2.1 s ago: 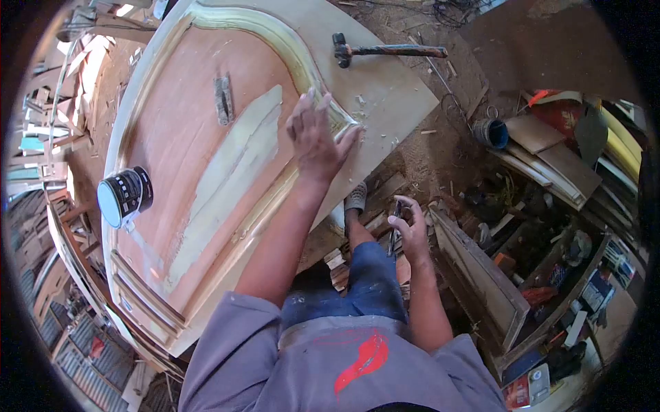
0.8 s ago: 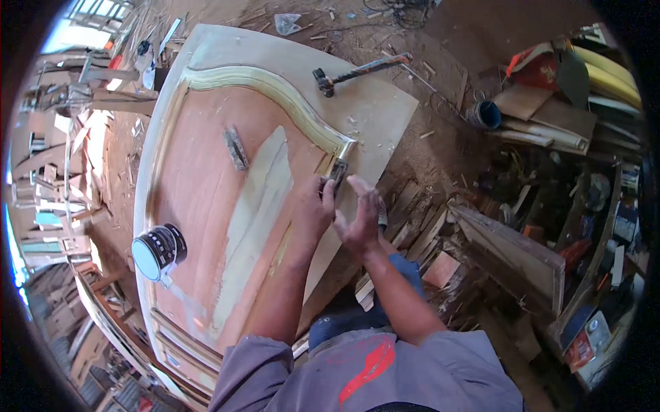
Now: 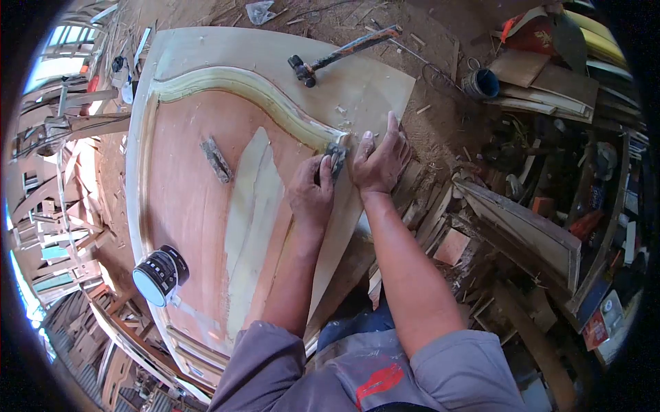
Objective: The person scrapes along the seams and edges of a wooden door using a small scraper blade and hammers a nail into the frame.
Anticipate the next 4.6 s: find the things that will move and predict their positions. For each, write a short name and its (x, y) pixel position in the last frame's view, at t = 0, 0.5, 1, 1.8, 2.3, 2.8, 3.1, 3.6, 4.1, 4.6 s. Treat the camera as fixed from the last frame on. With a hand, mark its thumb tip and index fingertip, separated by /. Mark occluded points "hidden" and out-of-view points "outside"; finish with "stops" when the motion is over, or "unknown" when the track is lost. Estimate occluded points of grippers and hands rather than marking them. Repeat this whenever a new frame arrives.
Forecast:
small metal hand plane: (334, 159) (339, 148) (338, 147) (337, 145) (335, 151) (338, 153) (337, 151) (341, 149) (341, 150) (316, 215)
left hand: (327, 157)/(326, 156) (333, 148)/(329, 155) (329, 149)/(325, 158) (329, 149)/(323, 157) (328, 153)/(322, 162) (330, 154)/(325, 165) (333, 154)/(326, 165) (337, 153)/(330, 163) (339, 151)/(331, 159) (304, 205)/(308, 216)
right hand: (367, 134)/(395, 112) (366, 135)/(394, 112) (366, 135)/(394, 113) (365, 135)/(394, 113) (365, 135)/(394, 112) (365, 135)/(394, 113) (366, 136)/(395, 113) (365, 136)/(394, 112) (366, 135)/(396, 112) (349, 178)/(379, 144)

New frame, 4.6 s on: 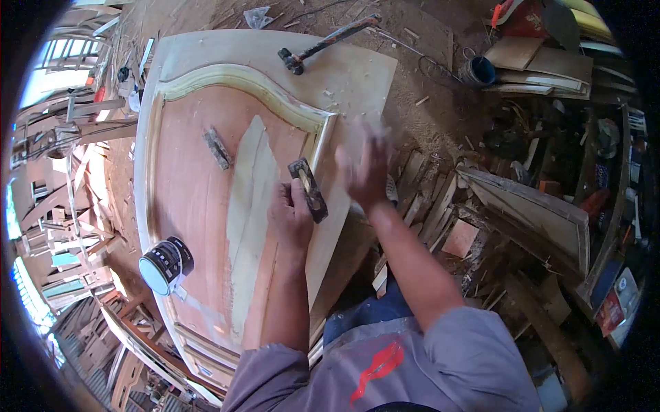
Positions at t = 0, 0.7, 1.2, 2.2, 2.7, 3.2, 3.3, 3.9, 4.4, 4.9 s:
small metal hand plane: (307, 190) (325, 160) (329, 147) (349, 146) (325, 154) (326, 146) (326, 146) (326, 144) (327, 136) (329, 131)
left hand: (295, 179)/(300, 192) (305, 218)/(287, 195) (305, 217)/(291, 193) unknown
right hand: (337, 153)/(362, 117) (315, 171)/(335, 146) (318, 157)/(338, 134) (338, 155)/(351, 129) (317, 161)/(335, 138) (317, 155)/(337, 134) (316, 157)/(336, 137) (315, 153)/(336, 134) (316, 146)/(337, 127) (319, 142)/(341, 125)

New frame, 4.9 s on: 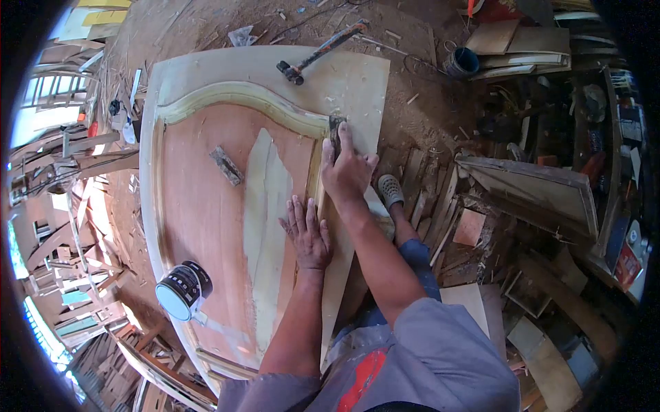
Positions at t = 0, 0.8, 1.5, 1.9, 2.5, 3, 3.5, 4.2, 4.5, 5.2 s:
small metal hand plane: (336, 135) (335, 139) (337, 134) (333, 146) (334, 140) (335, 142) (337, 140) (386, 93) (362, 72) (355, 72)
right hand: (328, 146)/(346, 128) (329, 148)/(344, 129) (329, 145)/(345, 126) (327, 154)/(342, 134) (328, 150)/(343, 127) (330, 153)/(345, 131) (331, 150)/(346, 129) (373, 93)/(394, 80) (351, 85)/(368, 62) (346, 83)/(363, 59)

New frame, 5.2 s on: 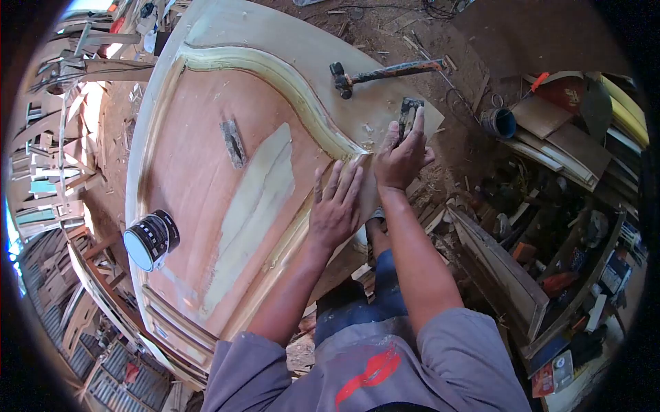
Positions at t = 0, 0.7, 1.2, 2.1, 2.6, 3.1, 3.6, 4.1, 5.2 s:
small metal hand plane: (408, 118) (405, 118) (342, 212) (317, 216) (324, 203) (316, 212) (328, 194) (328, 191) (341, 170)
left hand: (356, 203)/(360, 167) (303, 268)/(299, 245) (311, 271)/(294, 250) (326, 228)/(314, 204) (328, 217)/(321, 193) (323, 222)/(317, 199) (331, 209)/(324, 184) (334, 207)/(326, 182) (347, 185)/(340, 159)
right hand: (393, 124)/(423, 110) (391, 123)/(420, 107) (326, 220)/(354, 200) (384, 125)/(410, 111) stops

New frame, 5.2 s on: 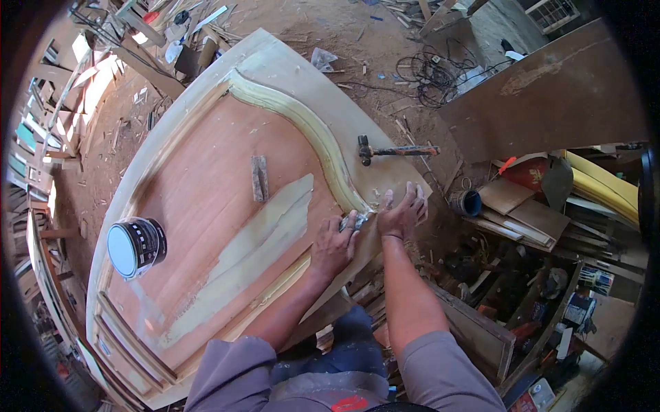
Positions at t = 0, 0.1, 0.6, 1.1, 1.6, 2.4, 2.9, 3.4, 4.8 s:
small metal hand plane: (353, 221) (349, 225) (355, 220) (359, 220) (345, 235) (351, 230) (364, 223) (360, 226) (366, 222)
left hand: (356, 234)/(354, 212) (352, 237)/(350, 215) (357, 235)/(354, 212) (364, 232)/(355, 209) (353, 249)/(344, 220) (358, 239)/(353, 221) (369, 233)/(363, 213) (364, 236)/(363, 217) (369, 234)/(365, 213)

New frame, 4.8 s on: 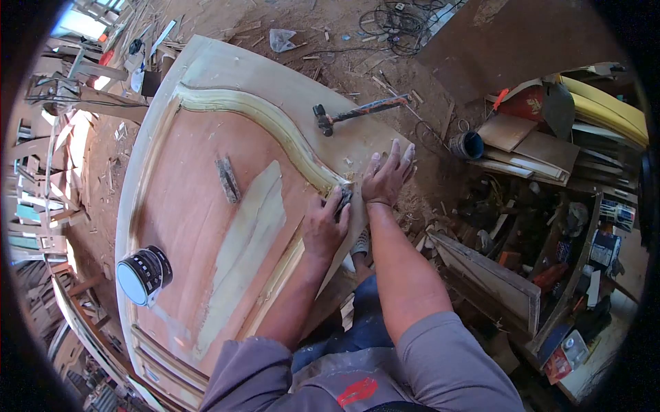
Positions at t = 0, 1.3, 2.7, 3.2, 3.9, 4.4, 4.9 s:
small metal hand plane: (341, 197) (342, 192) (267, 402) (229, 376) stops
left hand: (348, 208)/(338, 187) (350, 201)/(339, 179) (267, 404)/(267, 396) (225, 394)/(225, 394) (222, 396)/(217, 397) (226, 399)/(219, 398) (236, 393)/(233, 392)
right hand: (377, 155)/(399, 139) (374, 154)/(398, 138) (278, 392)/(255, 377) (241, 382)/(226, 372) (230, 381)/(217, 372) (232, 384)/(218, 375) (235, 383)/(218, 373)

